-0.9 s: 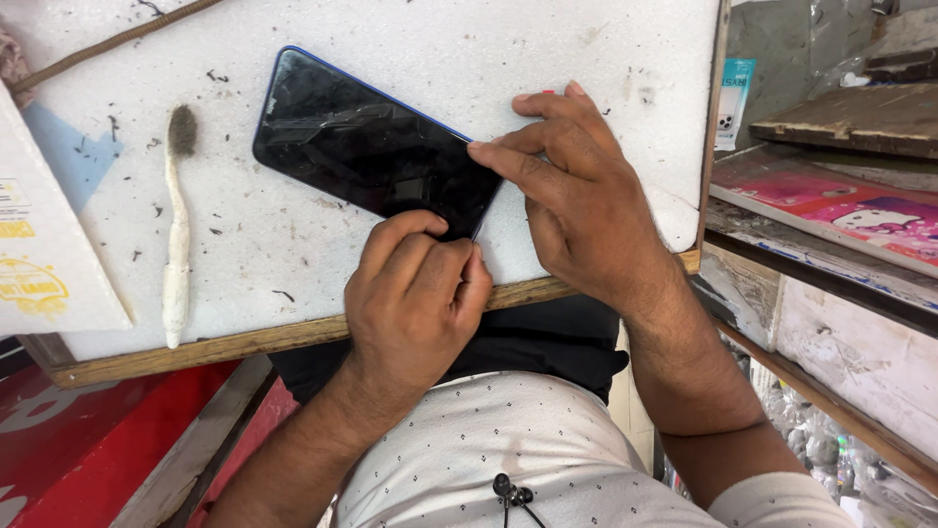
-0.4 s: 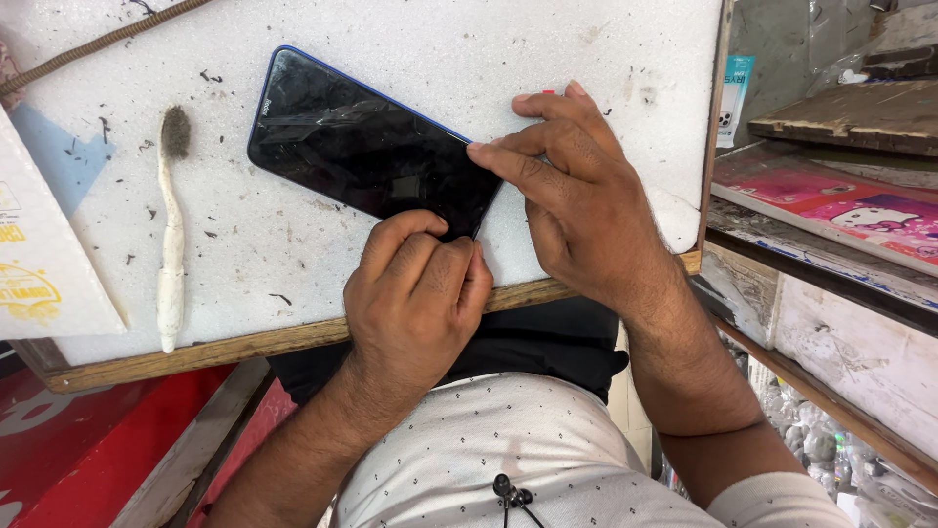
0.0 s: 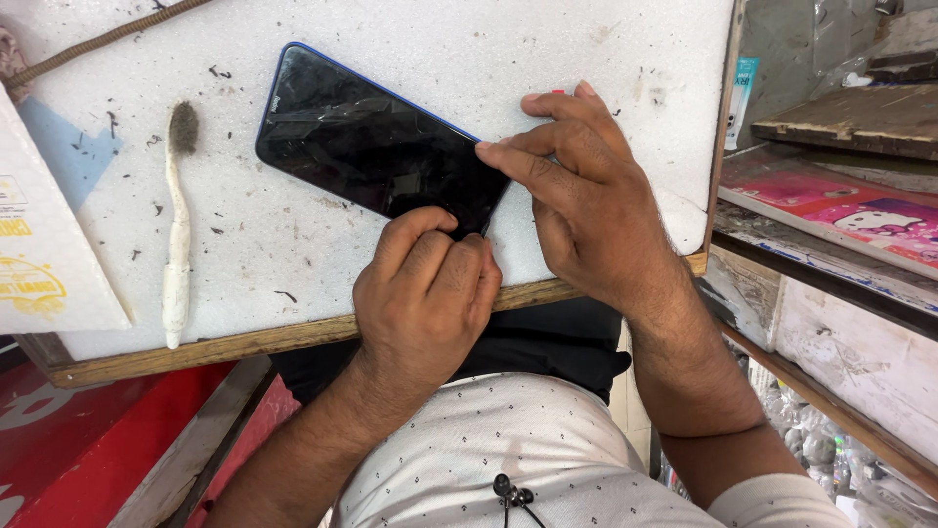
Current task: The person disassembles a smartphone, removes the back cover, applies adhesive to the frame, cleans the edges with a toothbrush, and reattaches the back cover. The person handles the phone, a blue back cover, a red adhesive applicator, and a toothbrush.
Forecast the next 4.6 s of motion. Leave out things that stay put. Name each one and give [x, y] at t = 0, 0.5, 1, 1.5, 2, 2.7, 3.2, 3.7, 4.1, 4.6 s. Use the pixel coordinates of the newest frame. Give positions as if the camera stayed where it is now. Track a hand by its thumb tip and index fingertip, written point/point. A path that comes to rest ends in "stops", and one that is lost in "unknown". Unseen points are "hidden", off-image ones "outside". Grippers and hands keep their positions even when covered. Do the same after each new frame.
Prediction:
blue smartphone with black screen: [387, 144] [384, 145] [386, 147] [388, 145] [378, 147] [389, 155] [401, 170] [406, 195] [366, 236] [402, 241]
left hand: [488, 241]/[476, 247] [483, 245]/[470, 248] [485, 242]/[473, 247] [479, 238]/[470, 245] [484, 224]/[474, 233] [340, 264]/[325, 256] outside [318, 192]/[280, 141] [350, 247]/[323, 217] [368, 240]/[339, 205]
right hand: [537, 169]/[481, 158] [538, 169]/[482, 158] [532, 172]/[484, 156] [531, 173]/[483, 154] [526, 179]/[473, 156] [477, 242]/[470, 158] [493, 235]/[510, 169] [539, 169]/[534, 145] [381, 245]/[397, 215] [558, 199]/[548, 165]

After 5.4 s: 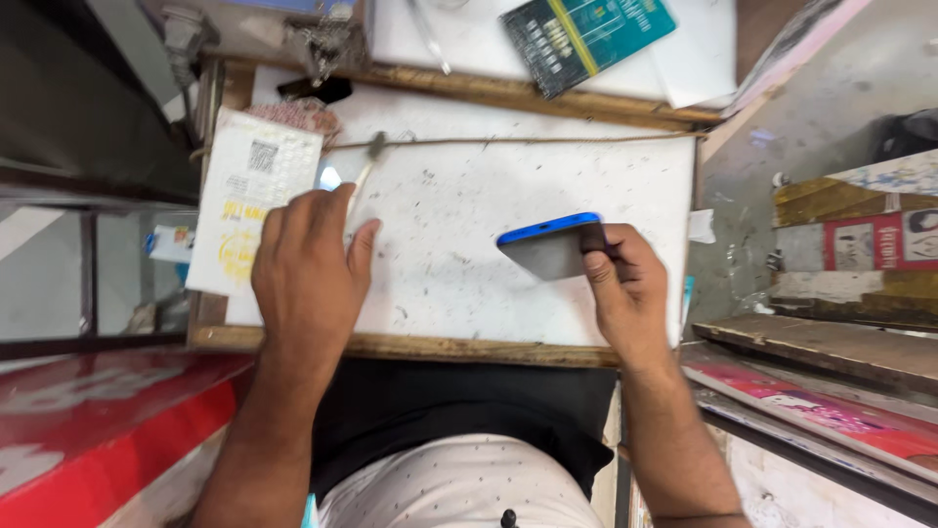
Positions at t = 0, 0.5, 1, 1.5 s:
blue smartphone with black screen: [551, 245] [515, 264] [511, 259] [489, 270]
left hand: [375, 230]/[344, 191] [491, 281]/[481, 263] [473, 271]/[462, 243] [440, 257]/[424, 228]
right hand: [576, 248]/[573, 237] [578, 276]/[614, 208] [559, 263]/[559, 251] [860, 264]/outside

